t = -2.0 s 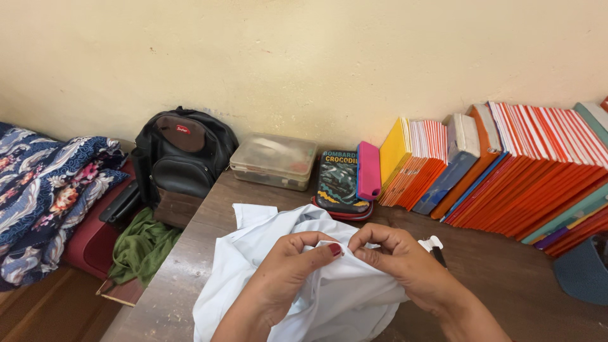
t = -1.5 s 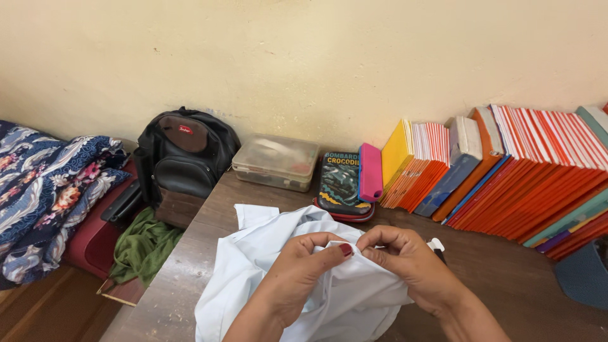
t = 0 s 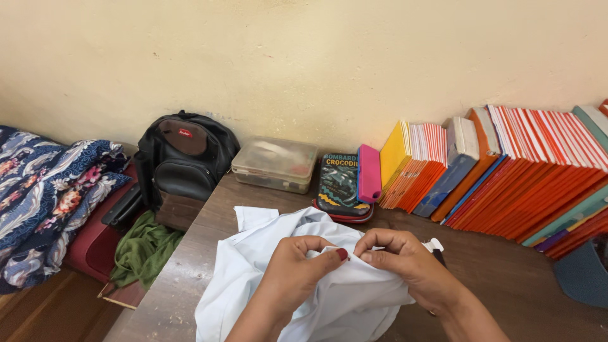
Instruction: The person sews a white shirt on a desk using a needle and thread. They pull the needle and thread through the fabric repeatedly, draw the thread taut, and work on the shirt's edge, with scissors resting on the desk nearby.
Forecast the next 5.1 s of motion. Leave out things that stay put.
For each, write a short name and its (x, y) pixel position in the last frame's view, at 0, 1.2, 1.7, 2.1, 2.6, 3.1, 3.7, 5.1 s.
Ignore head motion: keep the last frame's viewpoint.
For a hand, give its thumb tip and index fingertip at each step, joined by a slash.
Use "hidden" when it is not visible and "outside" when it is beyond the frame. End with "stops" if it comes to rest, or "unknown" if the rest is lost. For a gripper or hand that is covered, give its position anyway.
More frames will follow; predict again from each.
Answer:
right hand: (364, 257)/(359, 257) (363, 257)/(359, 259) (362, 259)/(358, 260) (365, 260)/(361, 262) (362, 262)/(359, 265) (365, 268)/(364, 269) (360, 266)/(362, 267) (364, 262)/(361, 264)

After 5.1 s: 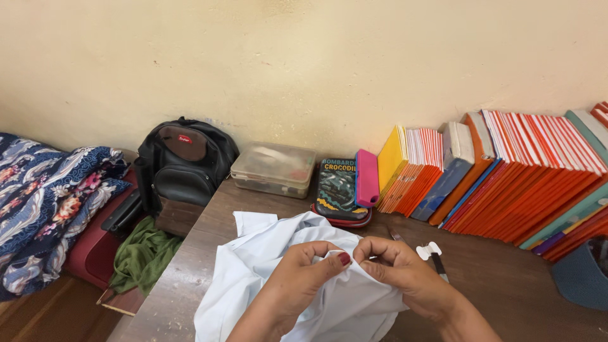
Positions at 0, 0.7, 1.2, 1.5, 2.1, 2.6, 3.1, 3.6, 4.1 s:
sewing needle with white thread: (355, 262) (354, 258) (345, 262) (378, 249) (456, 154) (434, 154) (362, 277) (363, 262) (346, 239)
left hand: (348, 258)/(351, 266) (349, 254)/(353, 265) (339, 256)/(345, 262) (344, 261)/(345, 269) (340, 270)/(343, 276) (352, 303)/(365, 285) (349, 290)/(351, 267) (350, 294)/(356, 272) (352, 306)/(363, 278)
right hand: (361, 266)/(359, 267) (356, 260)/(357, 256) (349, 268)/(356, 259) (380, 239)/(381, 238) (494, 140)/(496, 144) (442, 143)/(446, 141) (369, 286)/(364, 277) (373, 265)/(375, 259) (349, 241)/(353, 242)

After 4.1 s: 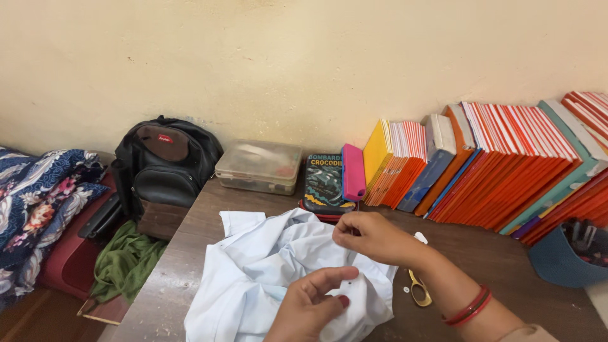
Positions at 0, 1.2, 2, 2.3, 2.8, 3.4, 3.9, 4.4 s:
sewing needle with white thread: (334, 238) hidden (354, 284) (354, 281) (354, 279) (354, 277) (358, 286) (354, 281)
left hand: (342, 306)/(352, 277) (338, 288)/(341, 266) (335, 283)/(337, 265) stops
right hand: (338, 240)/(341, 241) (301, 300)/(293, 294) (364, 291)/(366, 281) (364, 288)/(362, 276) (366, 289)/(366, 278) (363, 285)/(363, 273) (366, 291)/(367, 283) (366, 288)/(364, 277)

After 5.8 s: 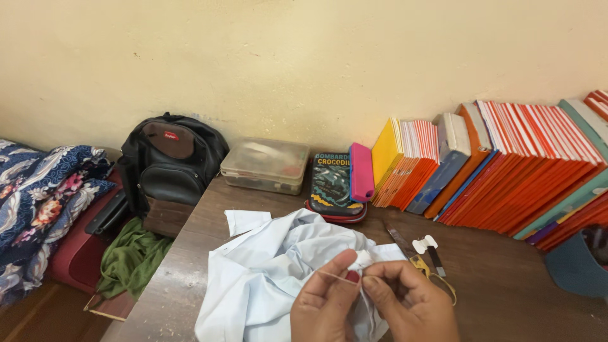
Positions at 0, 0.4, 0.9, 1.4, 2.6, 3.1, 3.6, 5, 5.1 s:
sewing needle with white thread: (362, 276) (362, 275) (364, 273) (366, 270) (360, 260) (387, 231) (446, 158) (465, 95) (468, 86)
left hand: (357, 278)/(349, 256) (353, 270)/(347, 252) (358, 274)/(350, 250) (362, 278)/(353, 246) (357, 269)/(329, 222) (365, 285)/(340, 240) (368, 291)/(363, 247) (382, 306)/(371, 261) (383, 308)/(371, 261)
right hand: (370, 283)/(371, 277) (367, 281)/(367, 274) (374, 278)/(386, 275) (372, 275)/(378, 266) (366, 262)/(366, 257) (406, 218)/(403, 220) (456, 150)/(452, 155) (478, 87)/(481, 87) (481, 78)/(485, 78)

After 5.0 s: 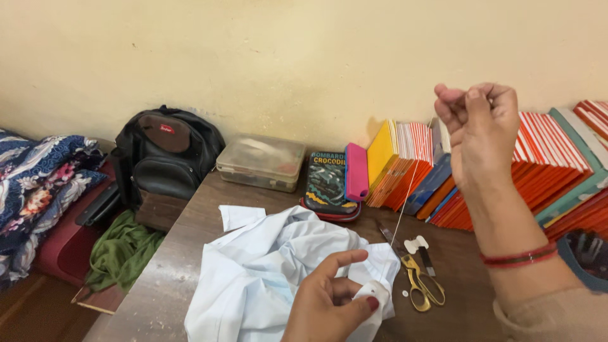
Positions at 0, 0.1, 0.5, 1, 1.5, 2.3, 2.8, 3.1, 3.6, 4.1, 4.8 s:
sewing needle with white thread: (461, 98) (464, 89) (467, 82) (471, 90) (421, 164) (342, 279) (345, 277) stops
left hand: (374, 302)/(364, 257) (374, 303)/(364, 258) (374, 307)/(363, 261) (372, 311)/(360, 258) (370, 302)/(374, 282) (335, 274)/(334, 251) (336, 276)/(336, 252) (336, 276)/(338, 253) (339, 279)/(339, 254) stops
right hand: (474, 90)/(477, 91) (478, 81)/(481, 82) (480, 72)/(482, 73) (482, 80)/(485, 80) (343, 164)/(339, 159) (348, 285)/(350, 275) (357, 286)/(356, 275) stops

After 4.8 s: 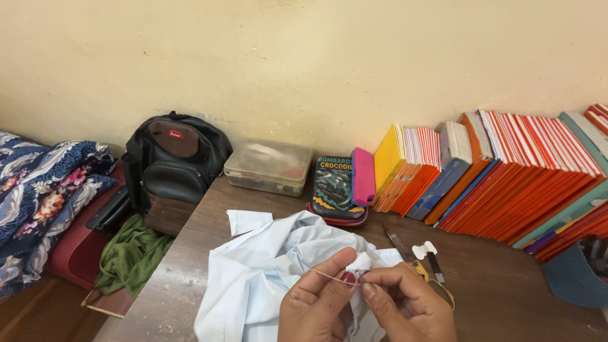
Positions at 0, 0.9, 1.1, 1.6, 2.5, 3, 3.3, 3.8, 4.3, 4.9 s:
sewing needle with white thread: (358, 282) (359, 279) (359, 279) (357, 275) (356, 271) (355, 272) (357, 272) (358, 276) (365, 265) (391, 243)
left hand: (352, 281)/(350, 257) (352, 281)/(347, 258) (350, 282)/(349, 259) (348, 281)/(347, 258) (349, 272)/(348, 253) (342, 270)/(349, 254) (335, 266)/(339, 251) (348, 272)/(348, 262) (350, 275)/(337, 242) (361, 282)/(347, 254)
right hand: (368, 289)/(366, 281) (369, 287)/(371, 278) (367, 286)/(369, 279) (366, 283)/(366, 276) (363, 276)/(382, 280) (364, 275)/(372, 265) (361, 274)/(370, 264) (362, 282)/(379, 275) (372, 270)/(372, 263) (403, 233)/(398, 238)

